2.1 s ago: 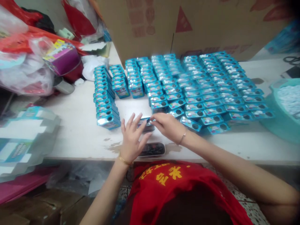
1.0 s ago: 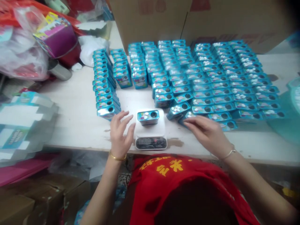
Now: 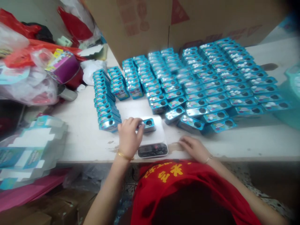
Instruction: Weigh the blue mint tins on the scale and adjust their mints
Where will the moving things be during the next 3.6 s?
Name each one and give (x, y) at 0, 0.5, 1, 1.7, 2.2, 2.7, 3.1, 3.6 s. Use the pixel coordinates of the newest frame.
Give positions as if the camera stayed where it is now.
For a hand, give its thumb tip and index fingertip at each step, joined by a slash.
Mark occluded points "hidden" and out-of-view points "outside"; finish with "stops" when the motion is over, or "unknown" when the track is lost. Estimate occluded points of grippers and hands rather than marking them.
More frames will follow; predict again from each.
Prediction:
blue mint tin: (146, 126) (145, 125) (146, 126) (120, 96) stops
blue mint tin: (135, 91) (135, 91) (135, 91) (135, 91) (134, 91) (147, 125) stops
left hand: (144, 124)/(143, 124) (166, 142)/(168, 137) (138, 125)/(137, 117) (120, 97)/(119, 91) (137, 91)/(136, 91) (148, 129)/(150, 124) (126, 130)/(124, 123) (125, 142)/(125, 137)
right hand: (180, 141)/(180, 144) (173, 134)/(165, 142) (183, 145)/(180, 142) (181, 143)/(177, 143) (181, 143)/(178, 144) (180, 142)/(180, 147) (180, 149)/(178, 149) (159, 124)/(161, 127)

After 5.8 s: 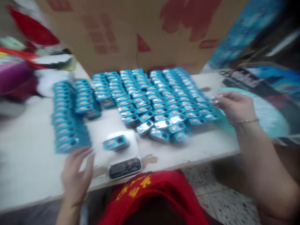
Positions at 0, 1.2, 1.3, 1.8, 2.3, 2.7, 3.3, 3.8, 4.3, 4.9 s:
blue mint tin: (116, 143) (116, 143) (116, 143) (116, 143) (116, 143) (116, 143) (116, 143) (116, 143) (103, 133) (85, 118)
left hand: (93, 158)/(93, 154) (84, 171)/(86, 167) (83, 170)/(85, 166) (86, 167)/(88, 163) (90, 165)/(91, 161) (88, 171)/(91, 167) (89, 168)/(92, 165) (91, 167)/(93, 165) (106, 137)/(105, 130) (110, 117)/(110, 112)

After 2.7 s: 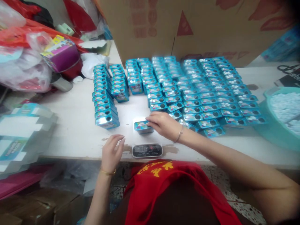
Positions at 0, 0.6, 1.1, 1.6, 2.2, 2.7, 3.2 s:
blue mint tin: (143, 127) (143, 127) (143, 127) (136, 113) (122, 97) stops
blue mint tin: (158, 108) (158, 108) (158, 108) (158, 108) (158, 108) (157, 103) (146, 123)
left hand: (124, 141)/(125, 139) (124, 139)/(125, 138) (125, 139)/(126, 137) (139, 117)/(138, 111) (143, 99)/(144, 95) (158, 107)/(156, 107) (151, 128)/(152, 119)
right hand: (147, 123)/(147, 126) (170, 133)/(167, 134) (164, 133)/(166, 137) (164, 134)/(165, 142) (166, 143)/(168, 151) (169, 143)/(170, 151) (166, 148)/(168, 155)

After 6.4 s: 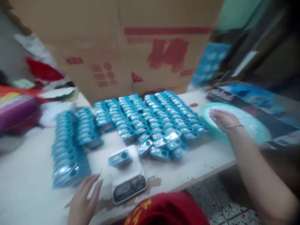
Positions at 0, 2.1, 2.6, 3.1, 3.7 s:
left hand: (99, 188)/(100, 180) (98, 193)/(100, 188) (102, 191)/(104, 186) (101, 192)/(103, 187) (101, 199)/(103, 193)

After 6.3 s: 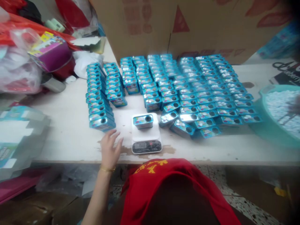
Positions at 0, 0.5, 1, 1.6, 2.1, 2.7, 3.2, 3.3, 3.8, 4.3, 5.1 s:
blue mint tin: (143, 121) (143, 121) (143, 121) (143, 121) (143, 121) (143, 121) (141, 129) (138, 127) (136, 126) (135, 129) (116, 100)
left hand: (122, 139)/(121, 134) (124, 145)/(124, 140) (124, 144)/(124, 140) (124, 144)/(123, 140) (122, 141)/(122, 137) (147, 127)/(142, 114) (140, 133)/(143, 127) (140, 134)/(143, 128) (137, 136)/(142, 131) (135, 135)/(140, 130) (121, 98)/(119, 92)

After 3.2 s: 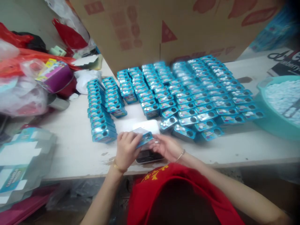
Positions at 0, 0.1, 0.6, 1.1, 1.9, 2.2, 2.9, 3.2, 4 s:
blue mint tin: (142, 137) (140, 136) (137, 136) (137, 138) (117, 112) (117, 115) stops
blue mint tin: (129, 97) (129, 97) (129, 97) (129, 97) (129, 97) (126, 93) (144, 130) stops
left hand: (142, 143)/(143, 136) (141, 144)/(143, 138) (138, 146)/(143, 141) (136, 146)/(140, 140) (121, 109)/(118, 104) (131, 96)/(131, 94) (148, 132)/(144, 132) (132, 131)/(130, 127) (132, 144)/(130, 135)
right hand: (154, 135)/(151, 137) (153, 135)/(149, 138) (150, 136)/(145, 140) (149, 138)/(144, 138) (164, 148)/(161, 147) (169, 151)/(165, 150) (168, 156)/(167, 158) (171, 155)/(172, 158) (140, 127)/(144, 126)

